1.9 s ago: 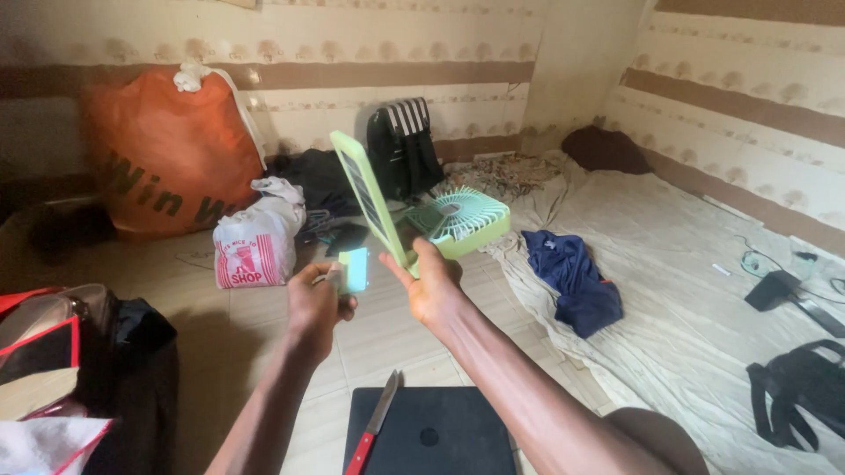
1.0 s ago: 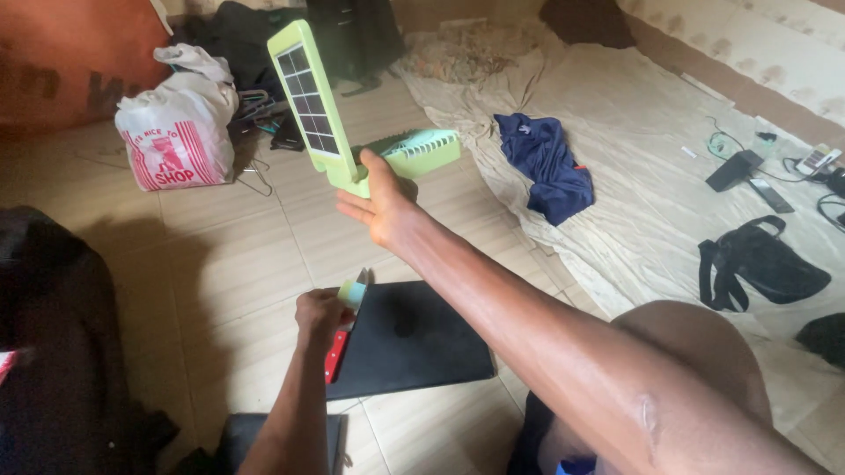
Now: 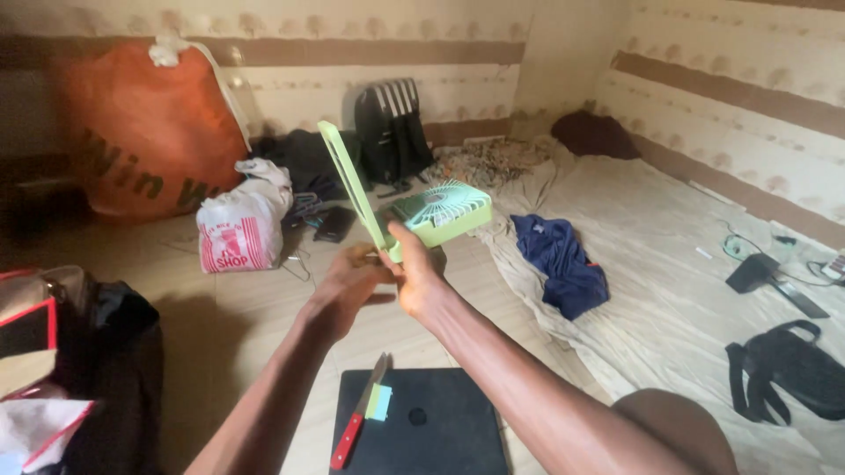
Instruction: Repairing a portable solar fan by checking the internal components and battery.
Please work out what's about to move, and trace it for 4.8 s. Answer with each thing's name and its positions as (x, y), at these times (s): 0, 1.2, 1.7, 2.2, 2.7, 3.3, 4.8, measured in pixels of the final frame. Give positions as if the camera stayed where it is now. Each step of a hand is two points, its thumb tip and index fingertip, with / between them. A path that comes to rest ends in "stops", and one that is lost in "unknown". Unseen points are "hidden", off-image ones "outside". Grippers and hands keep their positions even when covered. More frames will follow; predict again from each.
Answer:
green portable solar fan: (409, 211) (245, 176) (300, 240) (281, 232) (291, 214) (287, 217) (292, 230)
blue cylindrical battery: hidden (258, 173) (302, 232) (292, 211) (310, 201) (303, 211) (291, 215)
purple cylindrical battery: hidden (267, 186) (305, 246) (318, 230) hidden hidden hidden
left hand: (385, 264)/(392, 260) (230, 168)/(233, 181) (288, 216)/(285, 211) (326, 213)/(272, 184) (327, 210)/(294, 224) (329, 207)/(315, 201) (334, 216)/(330, 214)
right hand: (392, 224)/(394, 227) (396, 135)/(351, 157) (318, 190)/(319, 221) (306, 184)/(316, 194) (320, 172)/(337, 192) (313, 175)/(314, 180) (318, 186)/(324, 180)

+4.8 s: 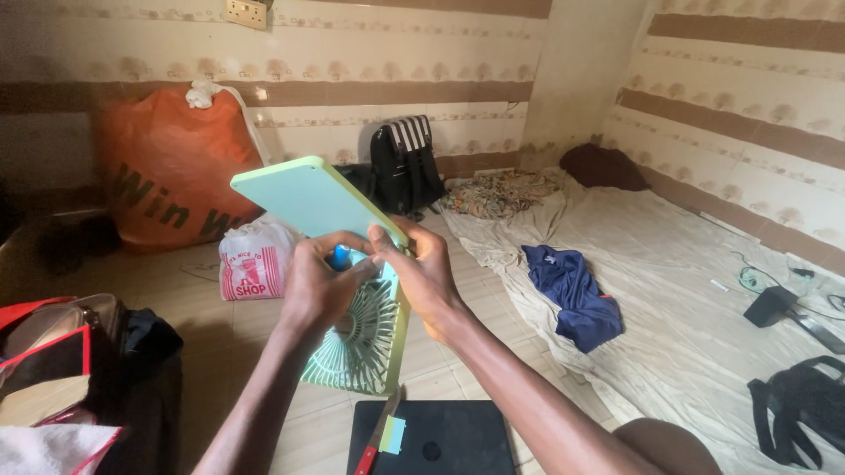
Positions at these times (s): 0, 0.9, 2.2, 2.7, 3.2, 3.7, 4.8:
green portable solar fan: (343, 270) (349, 268) (359, 273) (377, 262) (399, 268) (413, 278) (432, 403)
blue cylindrical battery: (341, 257) (347, 263) (352, 265) (303, 255) (308, 248) (369, 289) hidden
purple cylindrical battery: hidden hidden hidden (340, 241) (350, 239) (362, 237) (423, 352)
left hand: (378, 258)/(374, 256) (382, 268)/(381, 264) (381, 260)/(369, 270) (331, 233)/(353, 228) (344, 222)/(364, 212) (413, 329)/(398, 260) (436, 386)/(422, 367)
right hand: (370, 233)/(369, 227) (380, 227)/(374, 233) (395, 231)/(387, 247) (421, 230)/(410, 246) (441, 264)/(422, 270) (442, 285)/(416, 294) (445, 399)/(438, 378)

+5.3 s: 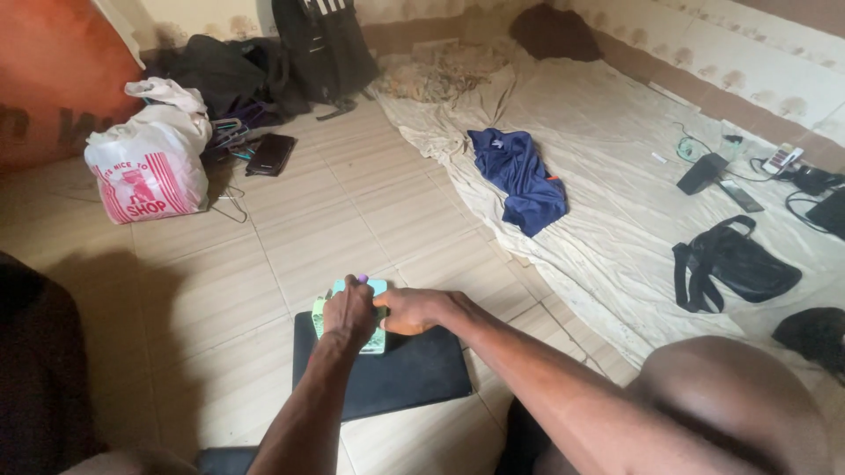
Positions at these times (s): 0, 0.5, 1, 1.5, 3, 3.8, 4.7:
green portable solar fan: (362, 323) (320, 348) stops
blue cylindrical battery: hidden hidden hidden (223, 159) hidden (199, 74) (164, 98)
purple cylindrical battery: (362, 280) (317, 233) (202, 111) (170, 97) (134, 86) (104, 64) (58, 57)
left hand: (373, 310)/(364, 297) (351, 260)/(339, 215) (256, 149)/(198, 36) (196, 115)/(169, 28) (160, 56)/(184, 92) (126, 37)/(134, 76) (91, 19)/(112, 80)
right hand: (385, 327)/(380, 302) (350, 263)/(345, 264) (240, 94)/(247, 122) (202, 106)/(206, 113) (202, 58)/(197, 104) (199, 37)/(191, 98) (147, 58)/(173, 126)

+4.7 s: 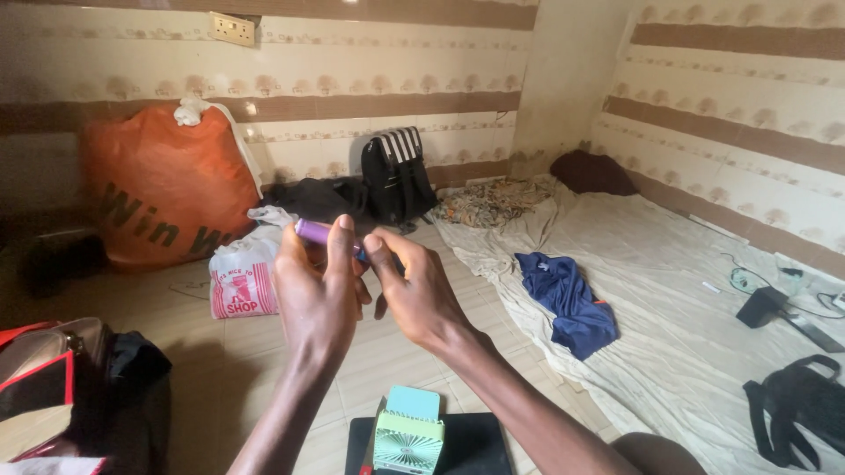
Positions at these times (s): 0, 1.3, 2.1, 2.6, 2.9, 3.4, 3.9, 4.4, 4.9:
blue cylindrical battery: (363, 253) (368, 250) (379, 239) (380, 241) (376, 245) (375, 242) (370, 247) stops
right hand: (366, 236)/(359, 266) (369, 233)/(366, 256) (385, 218)/(383, 254) (382, 219)/(386, 245) (381, 225)/(385, 254) (381, 222)/(388, 256) (376, 227)/(385, 259) (374, 231)/(382, 260) (377, 228)/(377, 263)

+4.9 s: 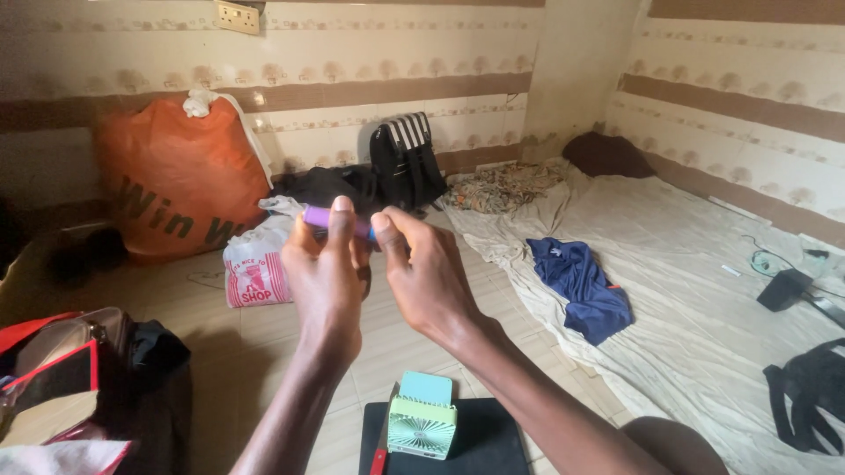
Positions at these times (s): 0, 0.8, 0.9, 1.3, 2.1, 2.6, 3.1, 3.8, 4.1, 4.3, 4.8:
blue cylindrical battery: (372, 235) (370, 237) (370, 238) (375, 234) (375, 232) (376, 230) (373, 230) (369, 232) (368, 232) (390, 229) (368, 240)
purple cylindrical battery: (335, 222) (334, 230) (334, 228) (337, 225) (340, 220) (339, 218) (335, 220) (337, 221) (336, 221) (342, 234) (343, 250)
left hand: (344, 204)/(349, 226) (338, 210)/(343, 231) (340, 209)/(343, 230) (343, 208)/(348, 228) (351, 202)/(352, 228) (349, 203)/(352, 226) (343, 201)/(347, 224) (351, 205)/(354, 224) (343, 203)/(346, 228) (343, 213)/(346, 232) (345, 229)/(356, 248)
right hand: (378, 213)/(379, 248) (374, 215)/(373, 241) (372, 217)/(369, 246) (379, 213)/(381, 237) (378, 211)/(380, 238) (379, 209)/(381, 234) (370, 218)/(377, 245) (373, 217)/(376, 250) (374, 216)/(375, 249) (399, 216)/(398, 229) (402, 223)/(400, 233)

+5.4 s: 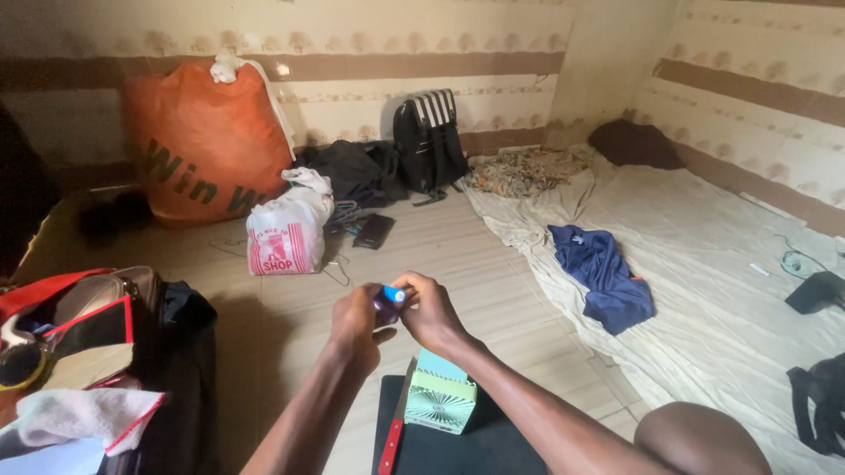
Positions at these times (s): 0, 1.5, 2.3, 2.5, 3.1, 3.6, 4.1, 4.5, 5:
green portable solar fan: (441, 395) (409, 355) (130, 221) outside hidden hidden hidden hidden hidden
blue cylindrical battery: (393, 294) hidden (184, 251) (60, 225) outside outside hidden hidden hidden
purple cylindrical battery: (383, 307) (360, 334) (143, 224) (27, 237) outside hidden hidden hidden hidden
left hand: (372, 288)/(383, 292) (355, 323)/(369, 328) (187, 211)/(198, 223) (88, 188)/(101, 226) outside unknown
right hand: (406, 308)/(391, 295) (419, 335)/(430, 326) (347, 203)/(331, 206) (294, 194)/(283, 193) (35, 103)/(15, 86) outside unknown

